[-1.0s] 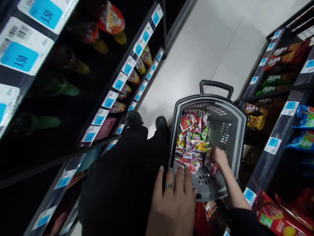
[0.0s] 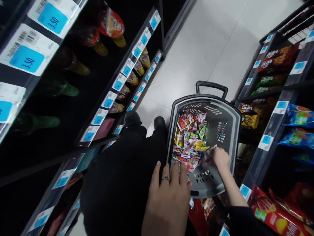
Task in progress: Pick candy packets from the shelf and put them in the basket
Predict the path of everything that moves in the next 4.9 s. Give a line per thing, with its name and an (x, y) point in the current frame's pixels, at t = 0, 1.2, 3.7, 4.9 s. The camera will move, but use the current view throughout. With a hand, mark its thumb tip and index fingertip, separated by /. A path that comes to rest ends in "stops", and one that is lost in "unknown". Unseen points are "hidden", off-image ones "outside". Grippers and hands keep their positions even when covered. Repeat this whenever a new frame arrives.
pink candy packet: (208, 157) (214, 124) stops
yellow candy packet: (200, 146) (200, 146) (200, 146) (186, 121)
right hand: (213, 150)/(215, 151) (209, 136)/(211, 135) (202, 147)/(203, 143) (194, 126)/(196, 125)

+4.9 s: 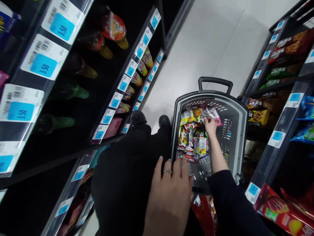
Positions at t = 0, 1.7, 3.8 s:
red candy packet: (184, 136) (182, 149) hidden
right hand: (198, 123)/(200, 122) (183, 149)/(185, 148) (188, 157)/(190, 155)

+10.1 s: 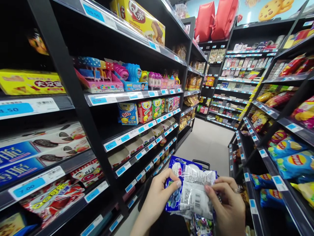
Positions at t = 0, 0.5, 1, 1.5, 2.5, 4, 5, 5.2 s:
blueberry gummy packet: (191, 189) (193, 193) (197, 188) (198, 174) (196, 172) (198, 188) (216, 230) (206, 224)
blueberry gummy packet: hidden (178, 219) (177, 222) (184, 196) (180, 194) (176, 193) (189, 184) (189, 185)
left hand: (181, 181)/(176, 186) (180, 180)/(180, 179) (173, 204)/(187, 187) (186, 177)/(189, 177) (181, 171)/(183, 173) (183, 184)/(190, 182) (185, 182)/(177, 166) (187, 183)/(178, 164)
right hand: (208, 187)/(211, 193) (219, 198)/(213, 196) (218, 187)/(219, 183) (218, 185)/(216, 182) (211, 175)/(209, 180) (218, 179)/(214, 188) (220, 224)/(221, 230) (218, 218)/(219, 223)

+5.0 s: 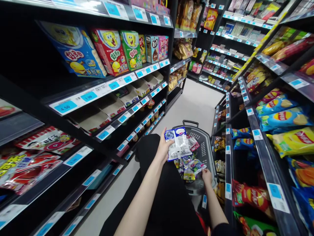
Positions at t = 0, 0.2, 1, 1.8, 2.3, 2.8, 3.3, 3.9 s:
blueberry gummy packet: (197, 168) (190, 166) hidden hidden hidden hidden hidden hidden
blueberry gummy packet: (178, 143) (178, 144) (201, 143) (207, 161) (205, 166) (220, 161) (209, 161) (215, 170)
left hand: (174, 142)/(166, 127) (176, 143)/(166, 126) (196, 146)/(178, 128) (197, 154)/(195, 158) (197, 157)/(191, 152) (194, 169)/(206, 152) (190, 144)/(186, 158) (193, 149)/(185, 162)
right hand: (201, 164)/(201, 167) (200, 162)/(200, 164) (214, 161)/(213, 159) (233, 166)/(230, 169) (231, 168)/(234, 166) (249, 170)/(245, 160) (233, 172)/(236, 183) (240, 180)/(239, 189)

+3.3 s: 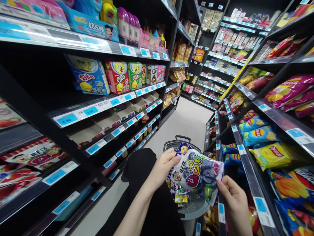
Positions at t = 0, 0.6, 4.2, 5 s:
blueberry gummy packet: (197, 172) (202, 179) (184, 185) (184, 185)
right hand: (218, 181)/(222, 193) (223, 187)/(224, 198) (181, 199)/(181, 203) (172, 181)/(169, 170)

